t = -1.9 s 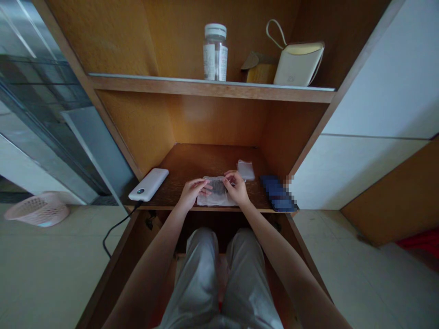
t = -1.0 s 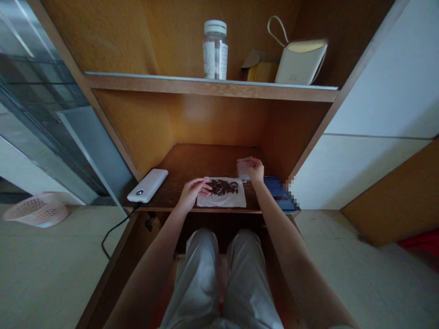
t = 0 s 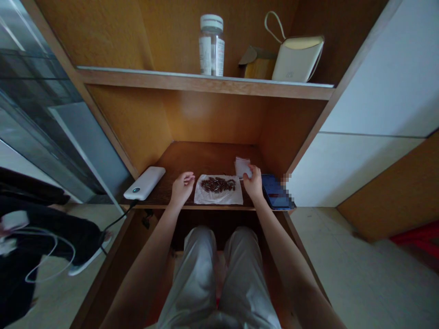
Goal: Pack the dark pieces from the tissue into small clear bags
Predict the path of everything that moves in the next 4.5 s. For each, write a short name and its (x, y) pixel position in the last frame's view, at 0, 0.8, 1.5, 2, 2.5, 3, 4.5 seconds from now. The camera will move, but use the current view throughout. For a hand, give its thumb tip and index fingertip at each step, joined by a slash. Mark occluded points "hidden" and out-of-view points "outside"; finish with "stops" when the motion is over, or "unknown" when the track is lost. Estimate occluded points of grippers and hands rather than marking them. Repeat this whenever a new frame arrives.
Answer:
small clear zip bag: (242, 166) (242, 166) (242, 166) (242, 166) (241, 165) (243, 159) (212, 180)
left hand: (194, 178)/(195, 174) (195, 182)/(196, 176) (195, 182)/(197, 178) (194, 182)/(197, 178) (194, 182)/(197, 179) (190, 179)/(193, 178) (202, 171)/(205, 182)
right hand: (246, 175)/(247, 167) (244, 179)/(246, 171) (243, 179)/(246, 171) (237, 175)/(240, 166) (237, 171)/(238, 167) (252, 162)/(251, 162) (220, 173)/(217, 174)

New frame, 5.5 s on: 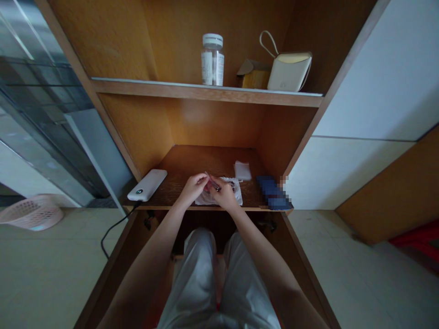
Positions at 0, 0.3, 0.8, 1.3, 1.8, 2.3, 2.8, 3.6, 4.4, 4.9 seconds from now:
small clear zip bag: (210, 187) (211, 186) (211, 185) (210, 183) (207, 183) (206, 184) (204, 184) stops
left hand: (210, 178)/(212, 182) (210, 183)/(212, 185) (209, 183)/(210, 186) (209, 185)/(208, 188) (206, 184)/(205, 188) (210, 191)/(208, 173) (210, 190)/(208, 174) (208, 191)/(204, 175) (208, 194)/(205, 178) (209, 193)/(206, 181)
right hand: (210, 186)/(205, 176) (213, 183)/(208, 182) (213, 182)/(209, 183) (215, 181)/(213, 182) (209, 186)/(203, 181) (211, 187)/(207, 175) (212, 185)/(205, 178) (218, 183)/(214, 183) (222, 194)/(221, 191) (221, 192)/(223, 192)

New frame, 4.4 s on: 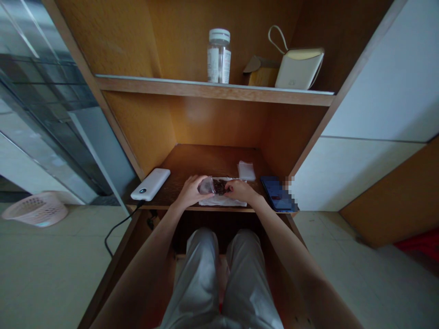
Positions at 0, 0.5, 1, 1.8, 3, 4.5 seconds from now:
right hand: (226, 195)/(225, 191) (225, 192)/(227, 192) (219, 180)/(217, 182) (210, 178)/(208, 180) (214, 178)/(215, 181) (220, 182)/(220, 183)

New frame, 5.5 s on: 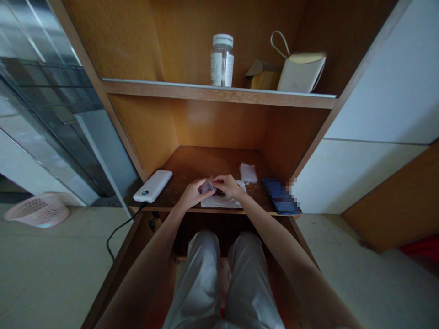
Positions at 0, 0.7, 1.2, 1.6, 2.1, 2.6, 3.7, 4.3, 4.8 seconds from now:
left hand: (214, 193)/(212, 182) (214, 193)/(212, 180) (213, 193)/(212, 180) (213, 193)/(212, 180) (214, 194)/(213, 181) (214, 193)/(213, 180) (214, 193)/(212, 182) (213, 191)/(208, 176) (215, 178)/(214, 183)
right hand: (212, 184)/(209, 185) (229, 181)/(227, 183) (229, 190)/(233, 188) (227, 185)/(229, 183) (213, 187)/(211, 188) (227, 192)/(232, 192) (212, 183)/(214, 187) (213, 183)/(215, 188) (223, 174)/(223, 172)

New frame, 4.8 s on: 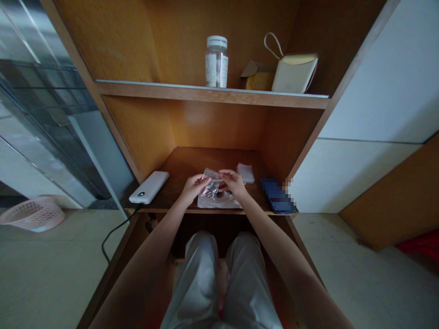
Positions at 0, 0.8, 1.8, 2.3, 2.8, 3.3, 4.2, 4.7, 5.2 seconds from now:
small clear zip bag: (211, 184) (214, 193) (213, 194) (213, 193) (213, 193) (213, 193) (213, 193) (212, 196) (212, 197)
left hand: (212, 179)/(210, 183) (214, 188)/(215, 188) (211, 183)/(211, 187) (211, 184)/(210, 189) (209, 182)/(210, 190) (207, 181)/(211, 186) (211, 186)/(210, 191) stops
right hand: (220, 174)/(220, 172) (214, 184)/(215, 187) (218, 184)/(218, 189) (218, 184)/(217, 189) (221, 181)/(219, 189) (221, 181)/(220, 191) (218, 185)/(216, 188) (216, 187)/(214, 188) (214, 188)/(213, 189)

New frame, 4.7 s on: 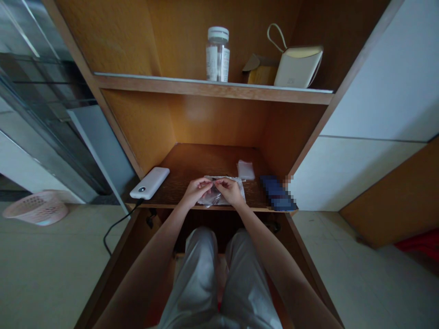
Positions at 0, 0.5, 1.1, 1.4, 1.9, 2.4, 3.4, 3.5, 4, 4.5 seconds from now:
small clear zip bag: (212, 193) (212, 194) (213, 190) (213, 190) (213, 191) (214, 190) (216, 185) (212, 180) (196, 175) (197, 174)
left hand: (213, 184)/(212, 187) (214, 185)/(213, 187) (211, 181)/(210, 184) (210, 181)/(210, 184) (212, 182)/(212, 184) (209, 179)/(209, 184) (211, 184)/(212, 183) (205, 179)/(207, 175) (192, 173)/(185, 166) (198, 176)/(199, 173)
right hand: (216, 183)/(214, 185) (214, 185)/(213, 186) (218, 181)/(216, 183) (218, 181)/(216, 185) (217, 182)/(215, 184) (219, 179)/(217, 182) (223, 176)/(221, 178) (224, 176)/(221, 176) (223, 178)/(220, 176) (219, 184)/(214, 180)

